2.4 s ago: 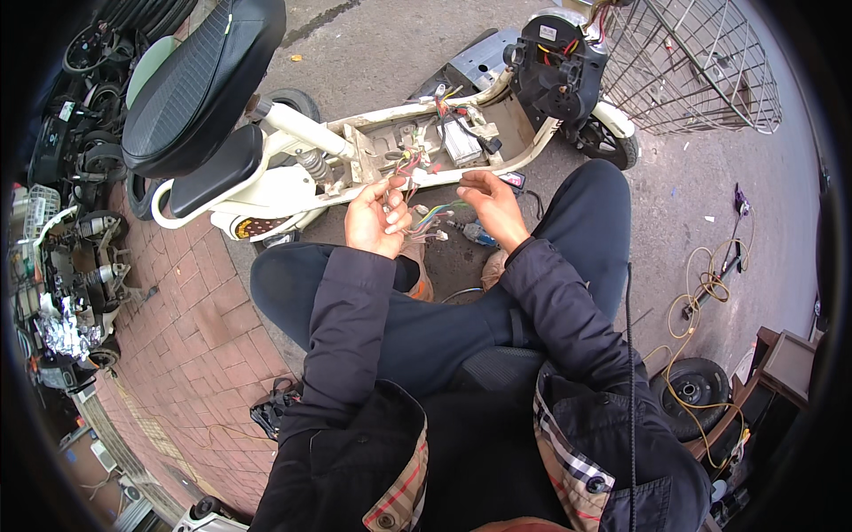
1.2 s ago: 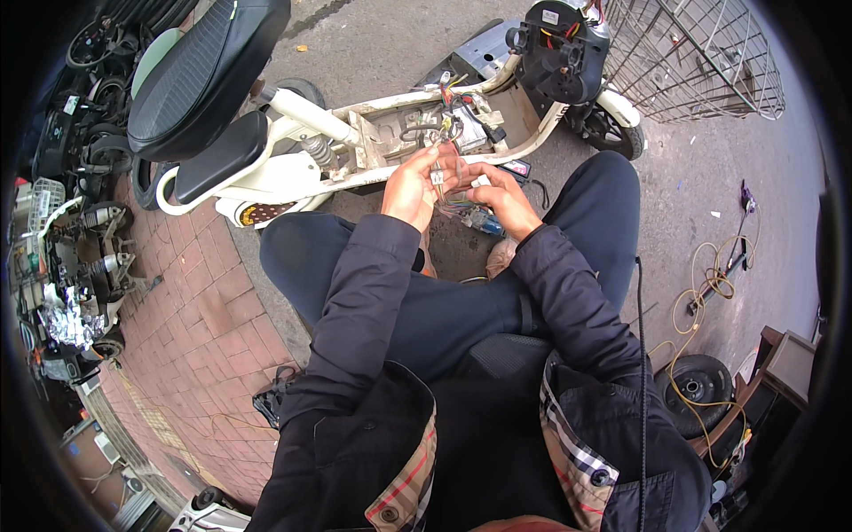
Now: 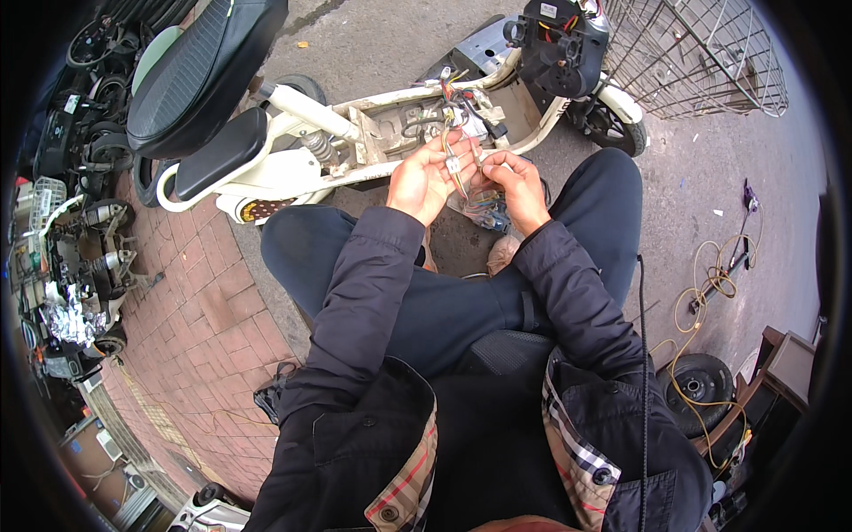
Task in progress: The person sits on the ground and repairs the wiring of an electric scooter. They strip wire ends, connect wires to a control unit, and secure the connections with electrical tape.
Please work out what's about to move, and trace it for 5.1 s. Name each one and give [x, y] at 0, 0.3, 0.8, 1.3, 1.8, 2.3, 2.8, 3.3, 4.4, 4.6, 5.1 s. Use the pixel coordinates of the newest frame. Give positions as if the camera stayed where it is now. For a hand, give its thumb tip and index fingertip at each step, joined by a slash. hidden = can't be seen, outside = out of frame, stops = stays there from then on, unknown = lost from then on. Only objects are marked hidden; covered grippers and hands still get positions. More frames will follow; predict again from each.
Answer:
multicolored controller wire bundle with white connectors: [462, 170] [464, 169] [468, 168] [469, 163] [473, 174] [489, 196] [485, 177] [469, 165] stops
left hand: [443, 151]/[459, 133] [445, 154]/[463, 132] [447, 156]/[468, 132] [445, 147]/[462, 121] [459, 169]/[477, 142] [487, 194]/[496, 170] [475, 175]/[485, 166] [458, 158]/[470, 154] stops
right hand: [489, 166]/[480, 168] [492, 166]/[483, 167] [494, 168]/[486, 166] [501, 158]/[494, 152] [499, 171]/[492, 166] [488, 202]/[487, 203] [484, 189]/[481, 180] [631, 40]/[641, 11] outside outside outside

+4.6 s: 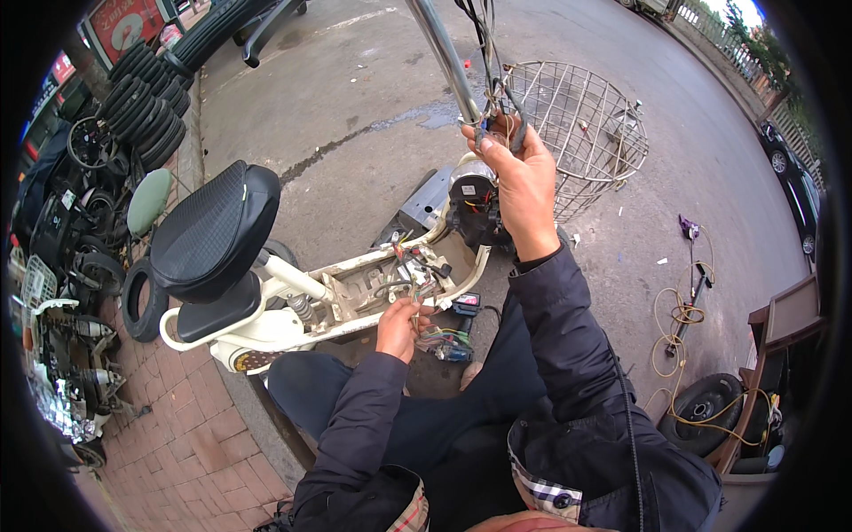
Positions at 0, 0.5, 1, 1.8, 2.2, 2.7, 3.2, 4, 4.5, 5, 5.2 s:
multicolored controller wire bundle with white connectors: [425, 311] [424, 312] [392, 257] [399, 251] [388, 242] stops
left hand: [414, 303]/[421, 301] [415, 304]/[421, 301] [382, 262]/[384, 251] [403, 255]/[395, 246] [466, 126]/[468, 116] [463, 132]/[470, 113] [490, 136]/[486, 133] [476, 135]/[481, 124] [473, 138]/[486, 126] [482, 138]/[485, 137] [483, 139]/[486, 140]
right hand: [487, 140]/[489, 116] [503, 156]/[498, 118] [499, 169]/[494, 124] [505, 139]/[490, 136] [501, 139]/[493, 133] [521, 142]/[514, 128] [508, 143]/[510, 132] [504, 131]/[513, 98] [513, 135]/[521, 102] [500, 151]/[503, 136] [501, 154]/[505, 146]

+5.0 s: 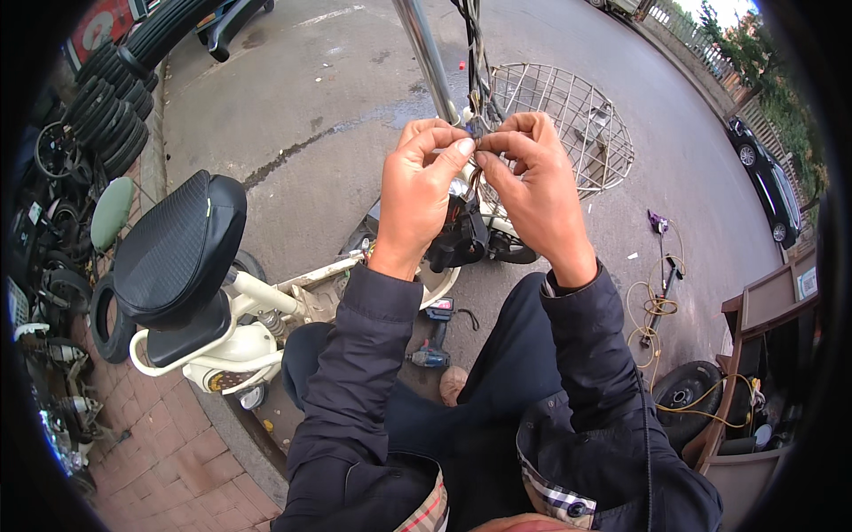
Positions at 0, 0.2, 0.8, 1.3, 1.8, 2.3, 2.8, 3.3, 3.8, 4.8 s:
handlebar wiring harness with blue connector: [477, 136] [479, 141] [492, 144] [480, 142] [473, 138] [461, 137] [466, 146] stops
left hand: [468, 145]/[470, 143] [469, 146]/[471, 146] [488, 167]/[489, 154] [478, 161]/[485, 145] [460, 167]/[455, 124] [456, 168]/[438, 135] [457, 170]/[442, 148] [459, 170]/[441, 154] [454, 173]/[437, 154] [447, 172]/[433, 152]
right hand: [487, 159]/[490, 143] [489, 163]/[492, 154] [512, 162]/[509, 154] [480, 113]/[474, 124] [483, 103]/[467, 117] [472, 115]/[457, 125] [478, 159]/[469, 151] [489, 151]/[473, 151] [490, 136]/[471, 147] [477, 161]/[468, 151]

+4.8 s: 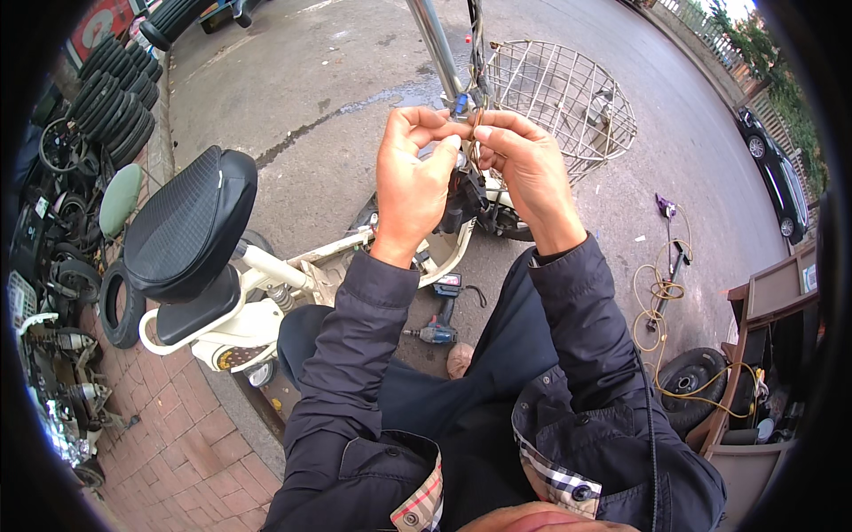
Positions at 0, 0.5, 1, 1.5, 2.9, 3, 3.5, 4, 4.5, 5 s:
handlebar wiring harness with blue connector: [473, 120] [474, 116] [470, 113] [464, 112] [474, 113] [474, 113] [482, 110] [468, 112] [455, 110] [455, 115]
left hand: [453, 140]/[439, 121] [457, 132]/[465, 121] [459, 121]/[462, 118] [445, 99]/[459, 106] [465, 117]/[474, 114] [465, 117]/[472, 114] [480, 123]/[485, 119] [461, 135]/[470, 117] [448, 129]/[457, 117] [440, 132]/[449, 112]
right hand: [482, 130]/[473, 121] [482, 130]/[474, 126] [463, 151]/[467, 133] [463, 147]/[468, 128] [481, 132]/[474, 135] [481, 131]/[476, 135] [486, 90]/[486, 106] [486, 92]/[477, 104] [469, 95]/[468, 110] [461, 89]/[464, 107]

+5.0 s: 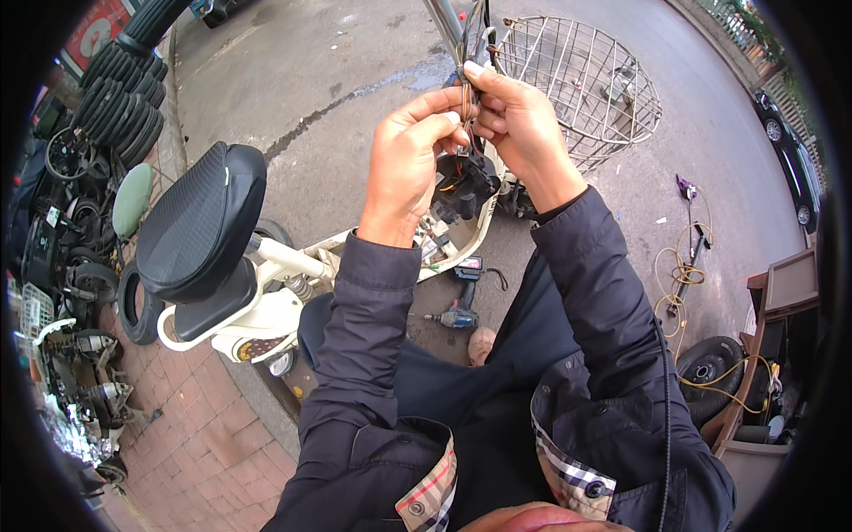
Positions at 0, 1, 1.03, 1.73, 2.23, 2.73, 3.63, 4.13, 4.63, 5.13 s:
handlebar wiring harness with blue connector: [470, 97] [463, 98] [464, 99] [486, 102] [491, 99] [491, 98] [489, 94] [478, 85] stops
left hand: [455, 116]/[464, 94] [442, 111]/[426, 79] [444, 111]/[428, 78] [459, 102]/[464, 89] [463, 81]/[469, 70] [457, 84]/[474, 67] [487, 100]/[479, 79] [456, 93]/[469, 69] [455, 92]/[458, 61] [466, 101]/[463, 86]
right hand: [476, 70]/[480, 88] [470, 118]/[491, 94] [464, 125]/[489, 97] [496, 135]/[502, 107] [491, 138]/[499, 108] [494, 138]/[500, 109] [480, 143]/[490, 110] [494, 93]/[482, 70] [480, 74]/[470, 61] [479, 74]/[473, 65]

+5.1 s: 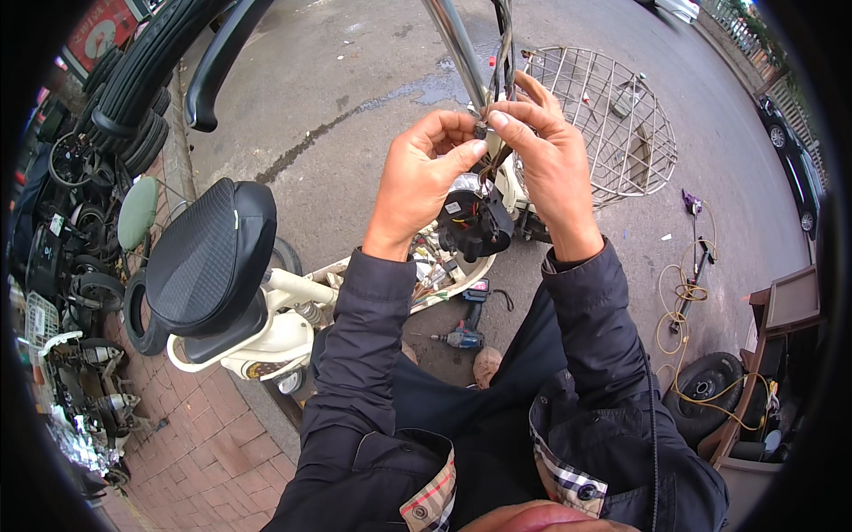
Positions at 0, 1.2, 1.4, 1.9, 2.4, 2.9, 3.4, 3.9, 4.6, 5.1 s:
multicolored controller wire bundle with white connectors: [429, 261] [429, 261] [429, 261] [429, 261] [429, 261] [429, 261] [429, 261] [429, 261] [429, 261] [412, 279]
handlebar wiring harness with blue connector: [489, 130] [493, 130] [493, 130] [498, 140] [499, 143] [509, 146] [510, 147] [504, 148] [508, 186] hidden
left hand: [482, 148]/[479, 130] [488, 147]/[479, 130] [486, 143]/[476, 129] [481, 168]/[488, 130] [487, 165]/[491, 128] [494, 171]/[495, 131] [505, 172]/[491, 139] [486, 169]/[470, 142] [335, 222]/[339, 212] [411, 296]/[410, 288]
right hand: [497, 121]/[490, 107] [509, 118]/[494, 116] [508, 118]/[493, 115] [515, 115]/[499, 111] [513, 115]/[498, 108] [515, 167]/[504, 153] [524, 154]/[507, 150] [530, 148]/[506, 147] [516, 156]/[508, 150] [494, 258]/[485, 249]

